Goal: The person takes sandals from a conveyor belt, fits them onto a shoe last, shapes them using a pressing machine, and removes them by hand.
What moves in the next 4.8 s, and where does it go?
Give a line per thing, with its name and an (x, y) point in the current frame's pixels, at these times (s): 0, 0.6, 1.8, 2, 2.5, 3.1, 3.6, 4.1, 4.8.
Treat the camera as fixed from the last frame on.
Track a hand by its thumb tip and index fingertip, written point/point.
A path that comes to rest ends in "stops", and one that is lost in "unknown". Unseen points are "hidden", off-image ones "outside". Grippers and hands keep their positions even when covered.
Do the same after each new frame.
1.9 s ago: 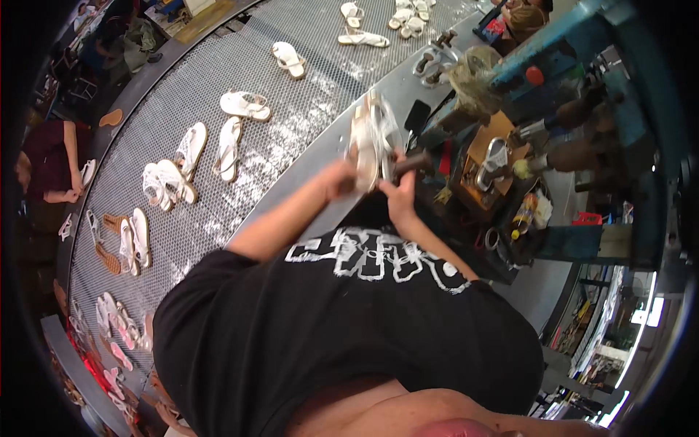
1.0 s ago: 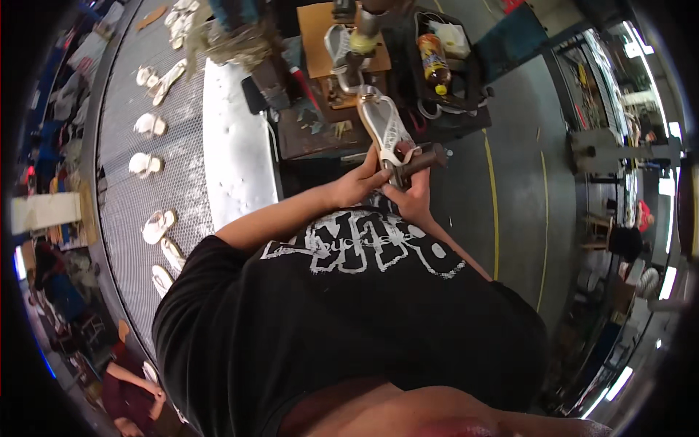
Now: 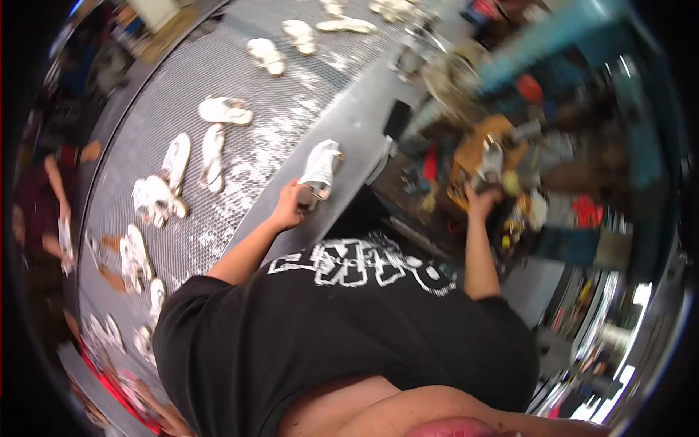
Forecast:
metal shoe last with peg: (489, 169) (495, 186) (406, 227) (455, 220) (488, 176) (494, 171) (435, 219) (408, 233) (395, 246)
metal shoe last with peg: (318, 175) (302, 193) stops
white sandal: (491, 161) (495, 176) (279, 36) stops
white sandal: (321, 167) (303, 190) stops
white sandal: (265, 55) (269, 45) (391, 161) (455, 204) (488, 166) (493, 163) (432, 208) (409, 211) (243, 53)
white sandal: (164, 198) (164, 198) (164, 198) (164, 198) (164, 198) (165, 194) (163, 233) (243, 224) (384, 182)
left hand: (300, 210)/(305, 189) (285, 64)/(260, 67) (405, 189)/(405, 175) (440, 238)/(442, 224) (294, 202)/(288, 190) (193, 192)/(182, 211) (193, 233)/(196, 222) (243, 246)/(245, 230) (384, 199)/(391, 187)
right hand: (468, 179)/(491, 180) (478, 192)/(503, 196) (397, 255)/(417, 224) (429, 244)/(461, 226) (469, 183)/(490, 184) (475, 182)/(506, 193) (423, 244)/(441, 234) (406, 261)/(417, 240) (391, 286)/(412, 257)

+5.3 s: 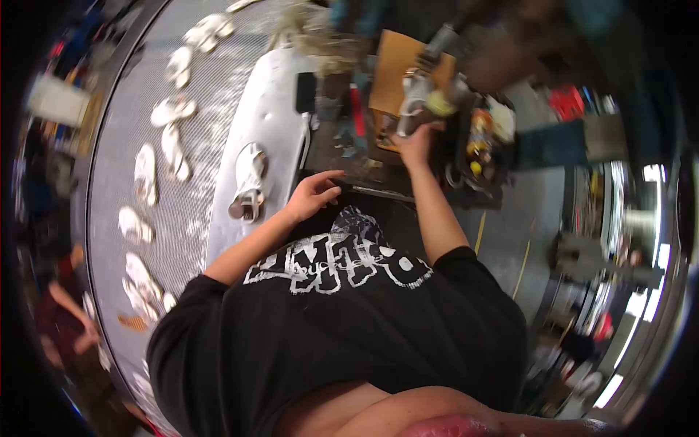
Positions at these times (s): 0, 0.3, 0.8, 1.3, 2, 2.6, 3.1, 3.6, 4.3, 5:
metal shoe last with peg: (413, 107) (431, 104) (436, 107) (431, 111) (278, 199) (414, 141) (430, 104) (435, 100) (269, 233) (387, 174)
white sandal: (173, 109) (173, 109) (182, 133) (191, 145) stops
white sandal: (145, 174) (145, 174) (145, 174) (154, 159) (218, 128) (414, 130) (427, 95) (430, 90) (168, 82) (168, 82)
white sandal: (415, 96) (415, 92) (403, 88) (403, 103) (300, 71) (166, 60) stops
white sandal: (134, 224) (134, 224) (134, 224) (134, 224) (134, 224) (134, 224) (134, 224) (140, 183) (228, 152) (383, 156)
left hand: (339, 191)/(343, 171) (222, 120)/(203, 102) (203, 165)/(198, 155) (169, 172)/(155, 179) (224, 133)/(234, 123) (367, 166)/(364, 148) (162, 222)/(146, 231) (148, 196)/(142, 199) (235, 157)/(250, 152) (381, 180)/(386, 163)
right hand: (397, 138)/(420, 124) (417, 127)/(447, 120) (421, 127)/(447, 126) (415, 135)/(442, 123) (321, 240)/(314, 197) (392, 168)/(422, 152) (414, 126)/(442, 121) (420, 124)/(451, 113) (315, 268)/(306, 228) (381, 216)/(401, 187)

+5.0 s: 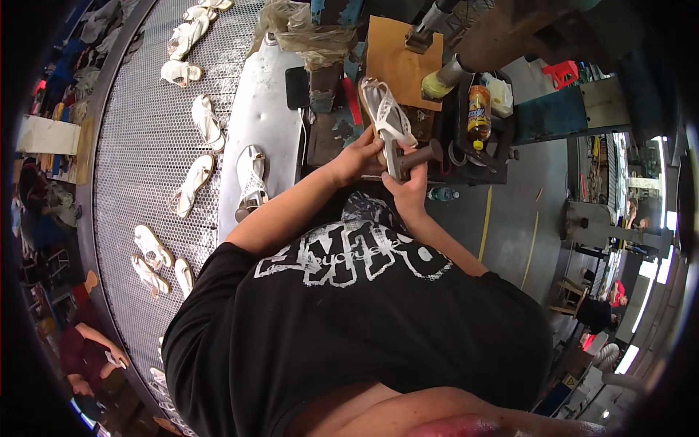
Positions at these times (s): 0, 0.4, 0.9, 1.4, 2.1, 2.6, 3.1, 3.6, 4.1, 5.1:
metal shoe last with peg: (390, 131) (393, 124) (405, 106) (403, 90) (403, 90) (403, 90) (402, 87) (273, 209) (245, 228) (245, 228)
metal shoe last with peg: (251, 182) (251, 182) (251, 182) (251, 182) (248, 176) (295, 219) (457, 203) (396, 90) (416, 100) (262, 232)
white sandal: (251, 176) (251, 176) (251, 176) (251, 176) (244, 170) (134, 137) stops
white sandal: (208, 121) (208, 121) (208, 121) (208, 121) (208, 121) (208, 121) (208, 121) (208, 121) (208, 121) (186, 205)
white sandal: (192, 185) (192, 185) (192, 185) (192, 185) (218, 268) (248, 179) (468, 208) (397, 84) (382, 91) (132, 220)
white sandal: (384, 115) (388, 110) (404, 97) (403, 79) (403, 79) (403, 79) (400, 76) (273, 204) (242, 225) (242, 225)
left hand: (385, 140)/(388, 127) (382, 142)/(392, 137) (364, 169)/(370, 149) (184, 201)/(170, 198) (241, 256)/(254, 243) (270, 182)/(270, 164) (411, 131)/(403, 98) (291, 239)/(271, 216) (216, 139)/(189, 135) (203, 209)/(211, 190)
right hand: (387, 173)/(403, 144) (390, 170)/(407, 144) (394, 136)/(418, 118) (344, 170)/(352, 148) (264, 202)/(256, 170) (324, 252)/(316, 218) (436, 230)/(459, 210) (382, 130)/(402, 116) (403, 125)/(432, 114) (306, 254)/(294, 232)

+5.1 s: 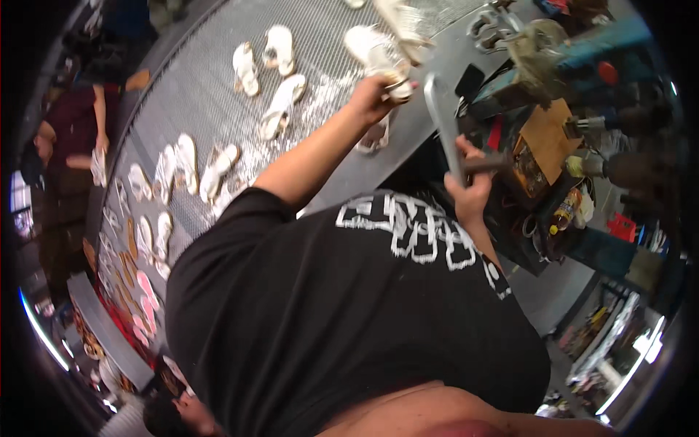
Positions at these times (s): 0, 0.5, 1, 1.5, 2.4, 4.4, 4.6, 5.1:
metal shoe last with peg: (446, 131) (515, 182) (545, 153) (553, 152) (426, 154) (482, 159) (445, 152) (488, 191)
white sandal: (378, 61) (509, 169) (546, 144) (554, 144) outside stops
white sandal: (282, 106) (282, 106) (282, 106) (290, 99) (379, 70) (476, 150) (425, 32) hidden
white sandal: (246, 68) (246, 68) (246, 68) (246, 68) (246, 68) (360, 132) (390, 56) (488, 140)
left hand: (392, 77)/(403, 74) (502, 206)/(510, 190) (427, 165)/(433, 147) (284, 128)/(264, 121) (385, 81)/(398, 81) (355, 145)/(367, 135) (412, 80)/(420, 73) (482, 163)/(483, 156)
right hand: (450, 176)/(463, 154) (489, 209)/(517, 195) (522, 167)/(541, 169) (535, 157)/(552, 170) (427, 200)/(440, 172) (467, 181)/(490, 169) (440, 199)/(459, 172) (476, 243)/(497, 223)

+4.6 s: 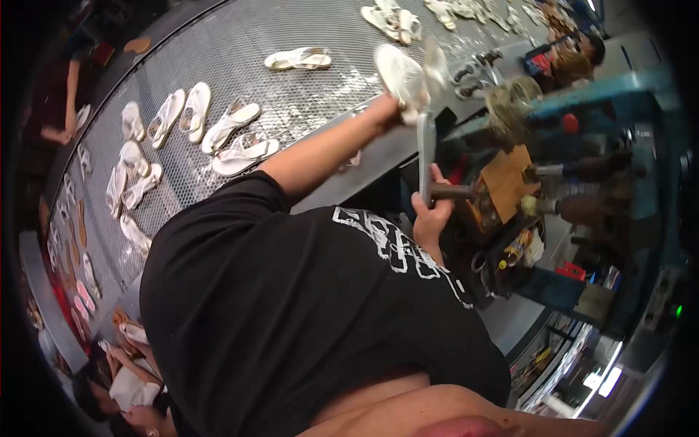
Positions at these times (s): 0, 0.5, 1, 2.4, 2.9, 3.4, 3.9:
metal shoe last with peg: (426, 158) (457, 201) (474, 213) (511, 196) (469, 208) (409, 186) (479, 208)
white sandal: (400, 80) (456, 161) (468, 200) (512, 188) (470, 200) (398, 36) (398, 36)
white sandal: (246, 156) (246, 156) (246, 156) (259, 138) (285, 92) (378, 97) (490, 204)
left hand: (414, 99)/(420, 97) (452, 178)/(452, 176) (457, 218)/(459, 221) (287, 144)/(292, 133) (258, 125)/(257, 80) (383, 111)/(390, 113) (445, 213)/(451, 200)
right hand: (415, 196)/(434, 177) (438, 242)/(457, 229) (449, 244)/(473, 236) (494, 197)/(509, 212) (445, 219)/(470, 216) (405, 225)/(426, 201) (455, 219)/(479, 217)

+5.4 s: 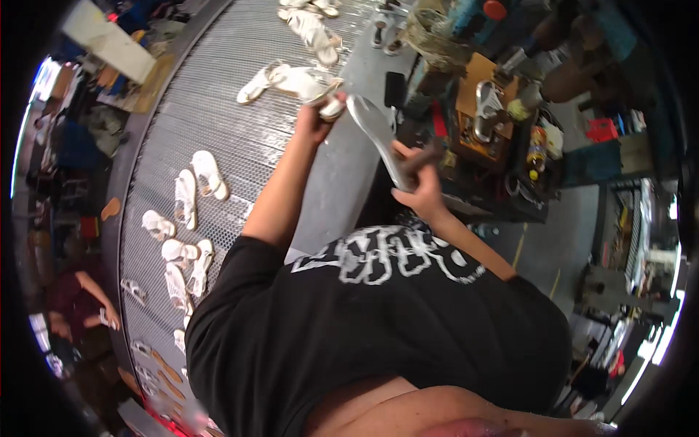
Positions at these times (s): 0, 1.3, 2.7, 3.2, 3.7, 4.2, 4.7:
metal shoe last with peg: (382, 142) (507, 159) (475, 136) (384, 160) (480, 140) (498, 115) (496, 118)
metal shoe last with peg: (486, 110) (482, 117) (336, 158) stops
white sandal: (258, 83) (258, 83) (244, 170) (310, 110) (480, 131) (495, 107) (494, 109)
white sandal: (487, 102) (484, 112) (336, 152) stops
white sandal: (309, 87) (517, 147) (457, 122) (290, 45) stops
left hand: (324, 95)/(333, 91) (468, 150)/(476, 125) (258, 176)/(260, 166) (330, 114)/(339, 108) (448, 188)/(446, 164) (293, 197)/(281, 186) (233, 154)/(215, 161)
right hand: (396, 193)/(401, 150) (488, 182)/(509, 170) (464, 159)/(483, 144) (407, 205)/(408, 162) (463, 165)/(487, 152) (484, 130)/(505, 129) (482, 140)/(512, 136)

